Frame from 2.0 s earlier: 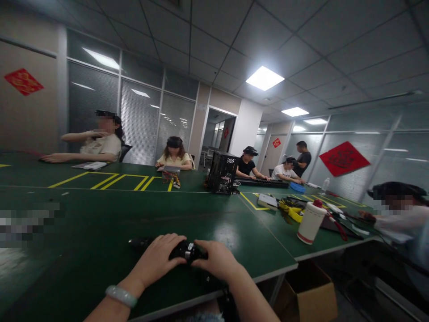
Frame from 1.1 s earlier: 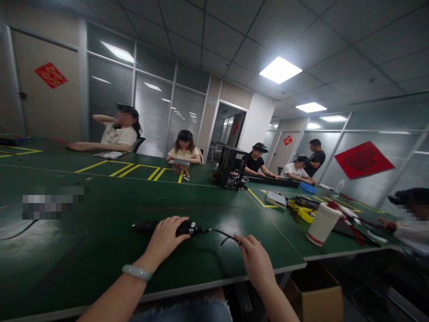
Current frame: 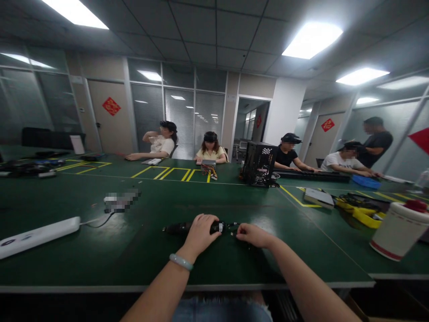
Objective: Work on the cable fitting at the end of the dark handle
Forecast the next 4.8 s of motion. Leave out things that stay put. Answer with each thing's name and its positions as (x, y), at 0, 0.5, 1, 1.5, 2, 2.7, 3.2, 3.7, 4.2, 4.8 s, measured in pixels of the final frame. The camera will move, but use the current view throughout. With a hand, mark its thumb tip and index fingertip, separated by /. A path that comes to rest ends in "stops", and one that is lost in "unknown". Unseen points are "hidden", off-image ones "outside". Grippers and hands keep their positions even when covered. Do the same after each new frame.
black cable with metal connector: (237, 234) (234, 237) (234, 235) (236, 234) (238, 238) stops
left hand: (220, 231)/(219, 221) (220, 231)/(222, 217) (221, 230)/(223, 219) (225, 226)/(228, 222) (225, 229)/(228, 226) stops
right hand: (237, 237)/(238, 237) (228, 230)/(229, 228) (229, 228)/(230, 228) (232, 227)/(232, 228) (233, 232)/(232, 231) stops

